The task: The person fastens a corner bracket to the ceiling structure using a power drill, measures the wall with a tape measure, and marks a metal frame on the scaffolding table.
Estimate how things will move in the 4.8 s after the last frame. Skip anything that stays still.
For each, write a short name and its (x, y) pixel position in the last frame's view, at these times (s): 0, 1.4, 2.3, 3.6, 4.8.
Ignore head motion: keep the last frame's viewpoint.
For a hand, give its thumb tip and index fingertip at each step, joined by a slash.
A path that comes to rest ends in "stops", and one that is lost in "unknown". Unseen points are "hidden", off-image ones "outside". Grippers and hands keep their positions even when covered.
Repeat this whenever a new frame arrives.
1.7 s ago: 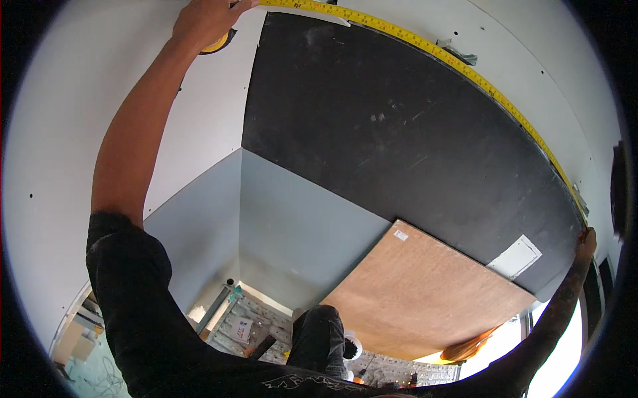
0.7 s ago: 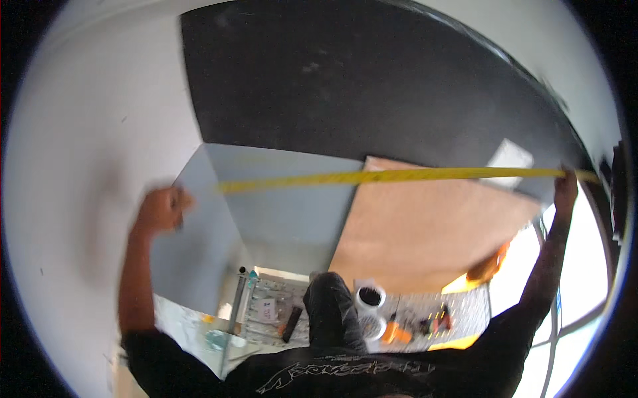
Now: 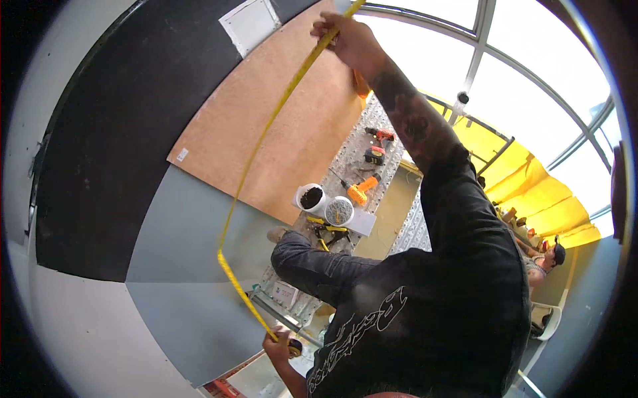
yellow tape measure: (292, 347) (343, 338) (323, 347) (266, 365) (320, 308)
left hand: (286, 329)/(281, 327) (341, 347)/(329, 338) (334, 358)/(306, 360) (277, 369)/(248, 349) (309, 302)/(316, 300)
right hand: (330, 13)/(320, 16) (331, 188)/(325, 191) (282, 224)/(278, 229) (343, 227)/(340, 232) (343, 274)/(329, 248)

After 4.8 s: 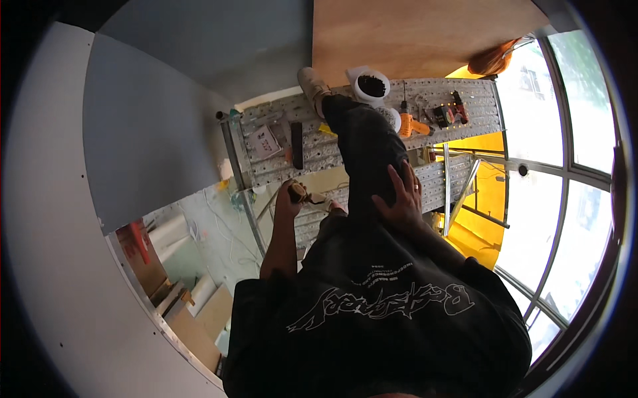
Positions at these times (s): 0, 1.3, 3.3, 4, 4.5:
yellow tape measure: (297, 192) (277, 127) stops
left hand: (288, 176)/(296, 179) (274, 161)/(270, 159) unknown
right hand: (378, 196)/(393, 163) (366, 198)/(376, 168) (263, 116)/(260, 109) (277, 117)/(274, 113) (271, 64)/(260, 54)

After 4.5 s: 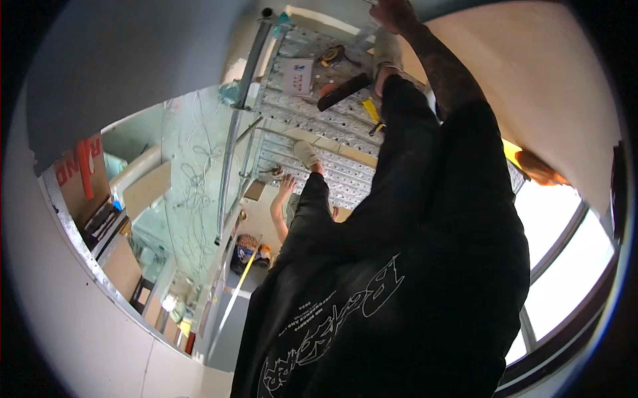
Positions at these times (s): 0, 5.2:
right hand: (378, 4)/outside (373, 229)/(374, 224)

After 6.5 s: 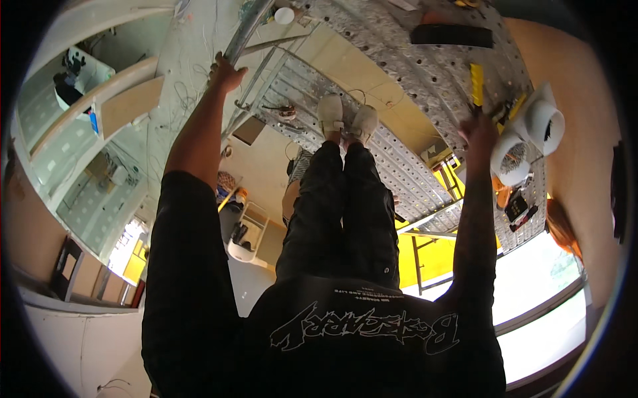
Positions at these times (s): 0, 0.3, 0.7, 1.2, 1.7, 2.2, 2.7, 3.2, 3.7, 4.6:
yellow and black tin snips: (495, 121) (454, 193) (422, 208) (390, 222) hidden hidden hidden hidden hidden hidden
left hand: (248, 66)/(223, 49) (240, 72)/(224, 51) (245, 74)/(228, 49) (246, 72)/(225, 48) (249, 73)/(227, 49) (247, 78)/(224, 53) (242, 69)/(235, 48) (241, 56)/(226, 34) (241, 53)/(231, 44) (239, 58)/(226, 51)
right hand: (475, 117)/(472, 121) (453, 213)/(448, 216) (405, 237)/(406, 241) (392, 227)/(394, 228) (393, 221)/(396, 222) (404, 143)/(407, 134) (392, 86)/(404, 64) (389, 78)/(405, 56) (394, 51)/(410, 37) (349, 22)/(350, 16)

